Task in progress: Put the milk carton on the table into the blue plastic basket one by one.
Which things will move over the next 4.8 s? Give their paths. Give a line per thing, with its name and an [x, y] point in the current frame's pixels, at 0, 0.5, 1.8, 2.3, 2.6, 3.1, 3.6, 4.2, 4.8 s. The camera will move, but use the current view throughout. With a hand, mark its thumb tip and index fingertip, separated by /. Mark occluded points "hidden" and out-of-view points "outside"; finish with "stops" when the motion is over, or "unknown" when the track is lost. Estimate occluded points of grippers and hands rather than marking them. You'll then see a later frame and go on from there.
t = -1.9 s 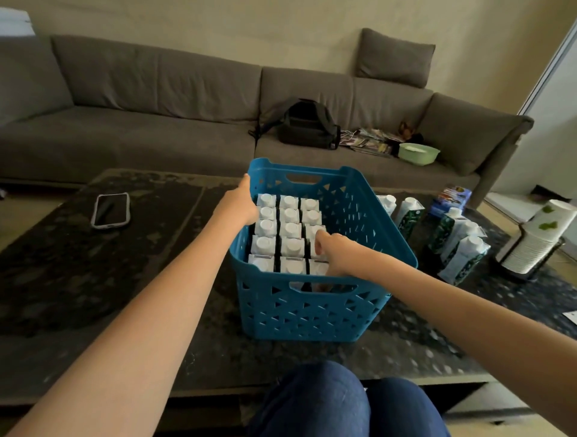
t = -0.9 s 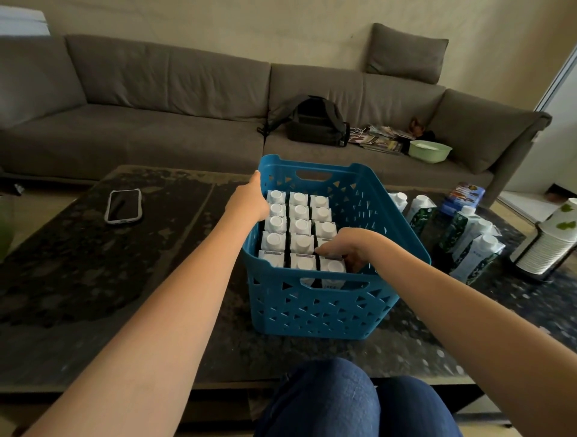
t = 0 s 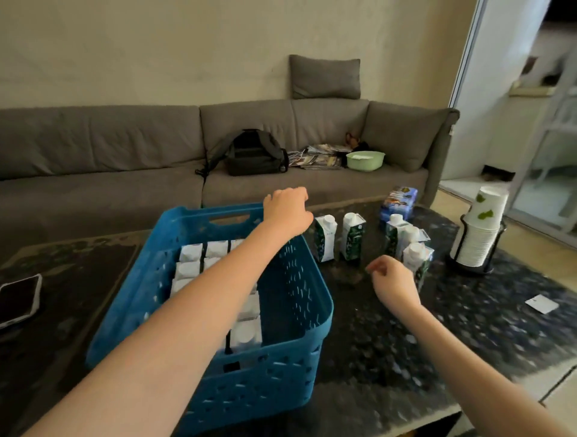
white and green milk carton: [325, 238] [325, 239] [303, 185] [251, 205] [241, 214] [250, 237] [255, 244] [250, 253] [242, 253]
left hand: [307, 211]/[305, 195] [323, 233]/[341, 207] [288, 205]/[319, 144] [259, 232]/[279, 179] [257, 230]/[258, 182] [252, 246]/[246, 194] [169, 246]/[151, 209] stops
right hand: [380, 273]/[365, 269] [361, 283]/[351, 275] [289, 208]/[310, 173] [244, 227]/[263, 186] [236, 229]/[254, 186] [263, 242]/[257, 212] [269, 241]/[270, 227] [257, 252]/[264, 233] [255, 252]/[260, 235]

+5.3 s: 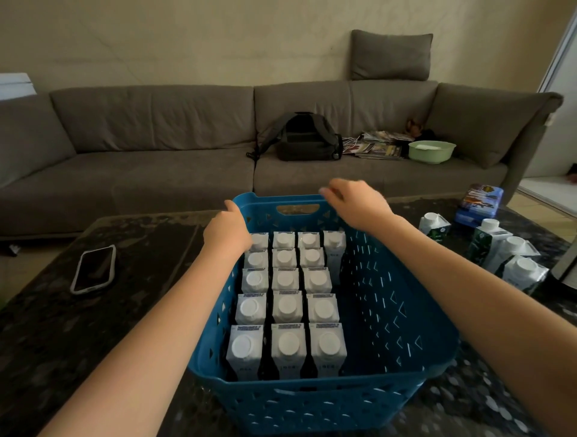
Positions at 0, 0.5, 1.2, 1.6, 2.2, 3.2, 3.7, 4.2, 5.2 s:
white and green milk carton: [434, 229] [426, 240] [412, 170] [336, 217] [355, 244] [339, 261] stops
white and green milk carton: [484, 241] [484, 241] [484, 241] [484, 241] [484, 241] [484, 241] [484, 241] [484, 261] [445, 295]
white and green milk carton: [507, 253] [507, 253] [507, 253] [507, 253] [507, 253] [507, 253] [507, 253] [497, 274] [474, 326]
white and green milk carton: [522, 277] [522, 277] [522, 277] [522, 277] [522, 277] [522, 277] [522, 277] [509, 293] [495, 365]
left hand: [240, 235]/[227, 195] [239, 237]/[225, 195] [252, 230]/[236, 194] [366, 214]/[350, 190] [360, 218]/[354, 188] [306, 211]/[320, 224] [466, 194]/[468, 189] [497, 243]/[524, 230] [457, 278]/[454, 253]
right hand: [320, 190]/[331, 200] [421, 240]/[416, 218] [436, 148]/[427, 135] [351, 185]/[341, 165] [357, 219]/[356, 199] [339, 270]/[335, 245] [480, 230]/[490, 213] [495, 261]/[525, 231] [450, 305]/[468, 281]

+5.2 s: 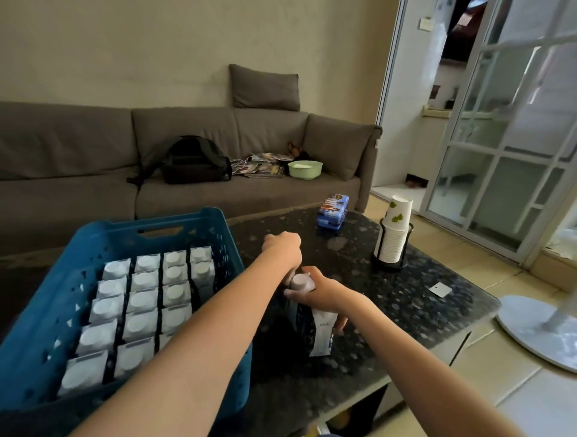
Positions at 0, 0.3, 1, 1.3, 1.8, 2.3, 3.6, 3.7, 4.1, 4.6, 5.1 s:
white and green milk carton: [288, 284] [271, 240] [164, 229] [180, 281] [176, 299] [171, 301] [126, 313] stops
white and green milk carton: [300, 302] [294, 304] [294, 304] [294, 304] [294, 304] [294, 304] [294, 304] [294, 304] [294, 302] [221, 208] [169, 288]
left hand: [292, 268]/[292, 249] [290, 217]/[269, 204] [211, 236]/[186, 205] [162, 230]/[156, 230] [81, 267]/[65, 248] [84, 267]/[64, 248] [87, 269]/[65, 253] [87, 270]/[64, 253] [84, 272]/[60, 253] [88, 271]/[62, 254] [89, 271]/[64, 254]
right hand: [284, 290]/[303, 269] [261, 254]/[282, 214] [181, 246]/[189, 198] [206, 278]/[199, 246] [204, 298]/[204, 268] [200, 304]/[202, 276] [237, 222]/[237, 220] [274, 254]/[272, 248] [288, 300]/[291, 275] [235, 206]/[223, 177] [195, 273]/[150, 256]

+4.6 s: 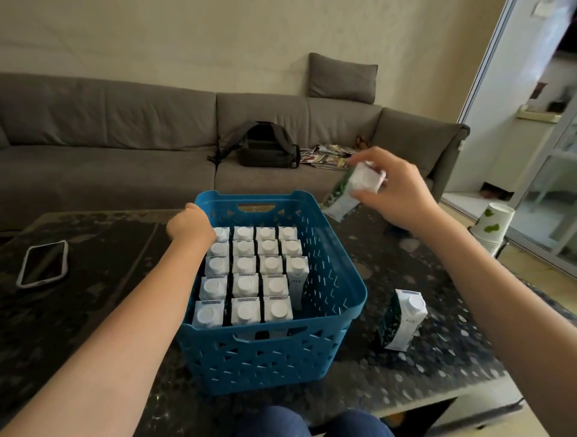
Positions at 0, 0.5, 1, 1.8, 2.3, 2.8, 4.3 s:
white and green milk carton: [352, 192] [299, 256] [298, 283] [302, 293] [301, 293] [301, 294] hidden
white and green milk carton: [403, 320] [403, 320] [403, 320] [403, 320] [403, 320] [403, 320] [321, 277]
left hand: [204, 232]/[186, 214] [204, 232]/[187, 215] [204, 230]/[188, 214] [204, 231]/[187, 213] [203, 231]/[188, 213] [204, 232]/[187, 214] [277, 277]/[296, 278]
right hand: [352, 192]/[347, 163] [311, 248]/[275, 226] [300, 279]/[275, 255] [307, 304]/[298, 273] [308, 290]/[302, 276] [290, 290]/[293, 270] [317, 272]/[302, 224]

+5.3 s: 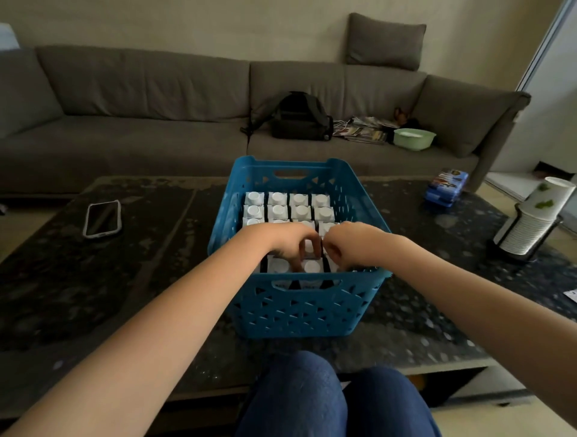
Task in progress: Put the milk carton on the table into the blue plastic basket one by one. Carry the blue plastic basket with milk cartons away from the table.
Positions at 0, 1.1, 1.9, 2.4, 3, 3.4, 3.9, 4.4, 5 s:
left hand: [304, 272]/[319, 254] [306, 273]/[321, 254] [299, 229]/[315, 229] [309, 259]/[313, 240] [310, 260]/[315, 241] [310, 261]/[314, 241] [302, 247]/[306, 229] [238, 234]/[245, 216] [276, 188]/[282, 159]
right hand: [339, 258]/[338, 259] [336, 264]/[332, 258] [352, 239]/[352, 237] [331, 238]/[338, 237] [336, 261]/[332, 256] [338, 256]/[331, 255] [345, 259]/[341, 255] [333, 244]/[343, 251] [254, 285]/[279, 285]

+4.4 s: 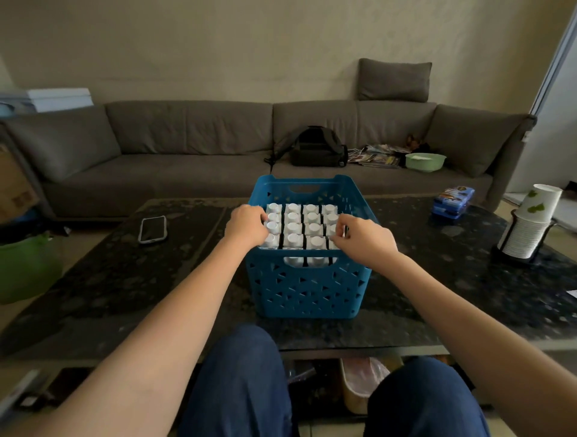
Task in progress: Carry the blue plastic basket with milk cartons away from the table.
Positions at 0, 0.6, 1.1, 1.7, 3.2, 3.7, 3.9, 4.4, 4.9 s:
blue plastic basket: [308, 248] [314, 242] [316, 233] [313, 245] [312, 241] [312, 242] [323, 238] [424, 203] outside
white and green milk carton: [329, 210] [329, 210] [329, 210] [329, 212] [282, 216] [283, 214] [288, 208] [372, 174] [540, 149]
white and green milk carton: [331, 220] [331, 220] [331, 220] [331, 219] [300, 215] [301, 213] [307, 208] [397, 174] outside
white and green milk carton: [332, 231] [332, 231] [332, 231] [334, 230] [321, 217] [321, 217] [329, 211] [427, 175] outside
white and green milk carton: [334, 243] [334, 243] [334, 243] [339, 245] [341, 221] [341, 221] [351, 216] [459, 179] outside
white and green milk carton: [342, 255] [342, 255] [342, 255] [343, 258] [361, 221] [362, 223] [372, 217] [494, 180] outside
left hand: [259, 226]/[265, 214] [291, 198]/[297, 176] [295, 192]/[305, 174] [291, 185]/[298, 183] [259, 203]/[258, 207] [263, 201]/[258, 197] [269, 195]/[263, 192] [354, 148]/[349, 144] [523, 116]/[521, 108]
right hand: [331, 230]/[340, 236] [270, 259]/[289, 262] [273, 225]/[295, 249] [338, 254]/[322, 272] [391, 210]/[386, 217] [395, 213]/[389, 222] [410, 204]/[412, 210] [564, 159]/[567, 165] outside

